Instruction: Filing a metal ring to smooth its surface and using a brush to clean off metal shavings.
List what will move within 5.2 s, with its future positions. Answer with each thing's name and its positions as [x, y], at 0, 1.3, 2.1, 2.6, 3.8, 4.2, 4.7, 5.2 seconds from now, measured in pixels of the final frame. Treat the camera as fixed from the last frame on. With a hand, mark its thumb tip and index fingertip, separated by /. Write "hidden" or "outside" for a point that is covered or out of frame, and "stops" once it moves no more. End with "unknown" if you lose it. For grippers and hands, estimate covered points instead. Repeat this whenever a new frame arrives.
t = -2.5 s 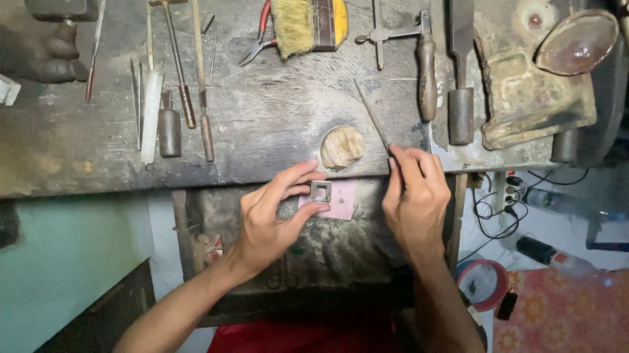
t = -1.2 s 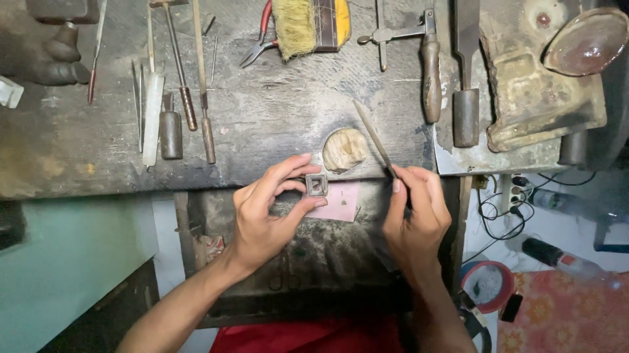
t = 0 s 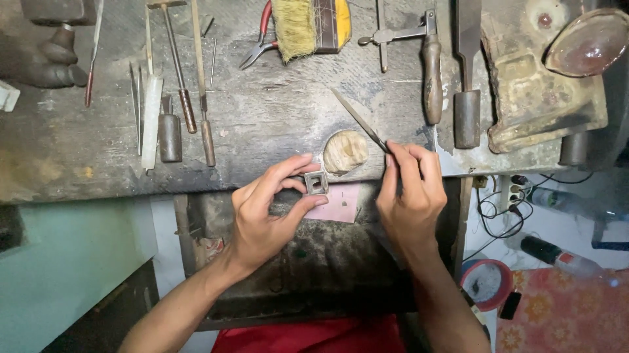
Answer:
square-faced silver ring: [316, 182] [321, 146] [319, 141] stops
slim pointed metal file: [364, 124] [344, 182] [327, 185] [327, 177] [324, 160] [324, 161] [318, 136] [324, 160]
left hand: [325, 196]/[308, 156] [316, 153]/[322, 135] [316, 147]/[311, 143] [314, 146]/[315, 143] [314, 144]/[312, 146] [313, 146]/[313, 146] [315, 145]/[312, 150] [313, 146]/[313, 143]
right hand: [392, 152]/[387, 143] [345, 218]/[352, 191] [328, 223]/[326, 201] [332, 216]/[325, 190] [334, 195]/[326, 175] [333, 199]/[326, 178] [333, 182]/[318, 156] [335, 205]/[326, 181]

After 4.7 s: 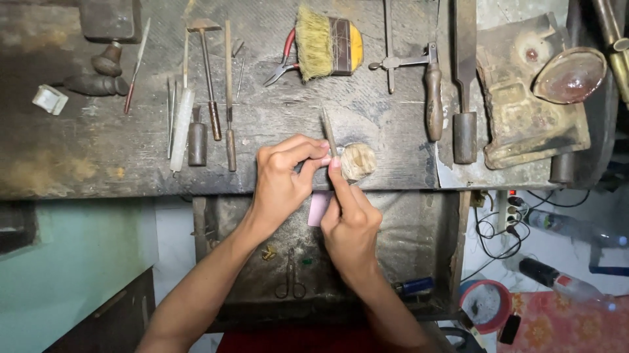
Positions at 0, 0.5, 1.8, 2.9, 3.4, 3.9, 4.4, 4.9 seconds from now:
slim pointed metal file: [332, 147] [336, 168] [340, 189] [341, 190] [337, 160] [337, 163] [339, 186] [341, 190]
right hand: [344, 189]/[332, 165] [344, 211]/[338, 188] [348, 227]/[340, 203] [346, 220]/[341, 199] [347, 199]/[338, 174] [342, 201]/[337, 176] [338, 215]/[339, 199] [349, 223]/[342, 205]

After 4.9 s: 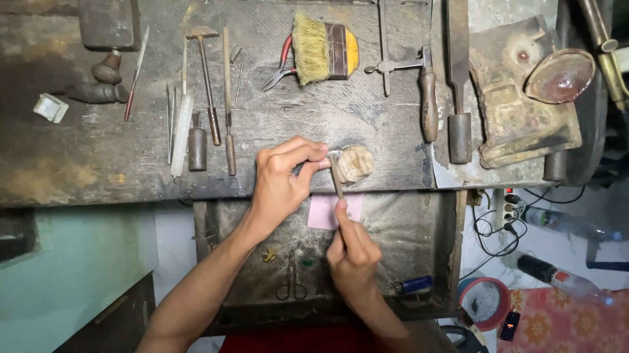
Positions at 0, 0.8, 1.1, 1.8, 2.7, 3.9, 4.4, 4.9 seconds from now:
slim pointed metal file: [339, 190] [336, 199] [334, 189] [337, 199] [334, 178] [336, 186] [334, 170] [337, 189]
left hand: [324, 159]/[327, 154] [330, 168]/[325, 163] [330, 165]/[320, 164] [331, 164]/[319, 162] [328, 157]/[312, 163] [332, 156]/[313, 167] stops
right hand: [347, 223]/[340, 206] [343, 234]/[342, 215] [338, 218]/[339, 198] [337, 231]/[339, 214] [337, 212]/[341, 192] [339, 220]/[340, 200] [340, 207]/[339, 186] [340, 226]/[343, 205]

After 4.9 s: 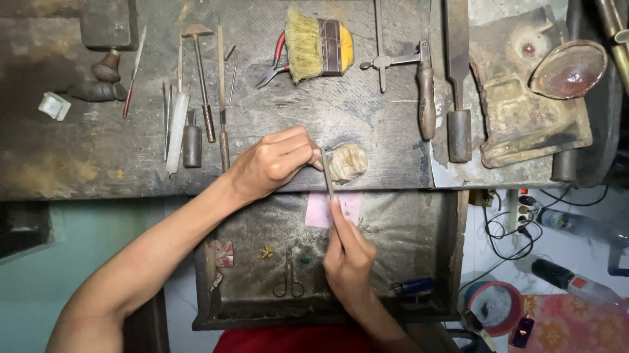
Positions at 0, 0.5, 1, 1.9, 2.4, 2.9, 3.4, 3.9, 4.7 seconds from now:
slim pointed metal file: [330, 187] [334, 195] [329, 177] [330, 169] [335, 186] [333, 192] [331, 167] [330, 156] [330, 162]
left hand: [323, 156]/[300, 168] [323, 155]/[302, 167] [321, 161]/[307, 168] [324, 156]/[309, 167] [324, 157]/[306, 164] [325, 161]/[318, 155] [324, 159]/[313, 164] [325, 159]/[316, 162] [322, 159]/[321, 154]
right hand: [333, 225]/[336, 204] [336, 235]/[338, 216] [340, 214]/[331, 191] [345, 204]/[331, 185] [341, 222]/[337, 203] [339, 225]/[335, 207] [340, 210]/[333, 185] [338, 202]/[331, 177] [335, 205]/[333, 183]

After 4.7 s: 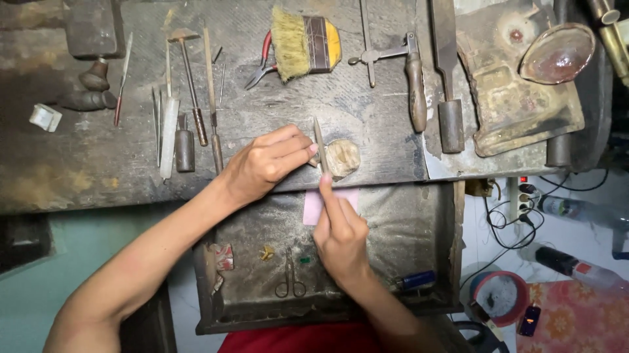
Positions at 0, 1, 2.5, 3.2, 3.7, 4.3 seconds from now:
slim pointed metal file: [322, 158] [324, 176] [319, 189] [320, 182] [320, 187] [322, 154]
right hand: [330, 201]/[327, 179] [329, 215]/[322, 191] [314, 224]/[309, 209] [318, 223]/[312, 205] [316, 225]/[316, 205] [332, 196]/[321, 177]

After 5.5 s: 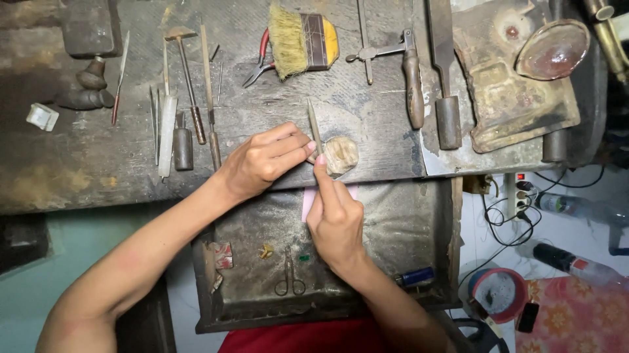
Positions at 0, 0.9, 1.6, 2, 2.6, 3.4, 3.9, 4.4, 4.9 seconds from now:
slim pointed metal file: [317, 140] [328, 185] [330, 163] [324, 166] [322, 162] [320, 151] [324, 177] [325, 178] [321, 154]
right hand: [328, 185]/[318, 162] [337, 211]/[331, 198] [336, 196]/[330, 176] [333, 199]/[324, 181] [330, 197]/[323, 177] [329, 184]/[320, 164] [332, 208]/[323, 190] [332, 210]/[326, 190] [328, 188]/[321, 168]

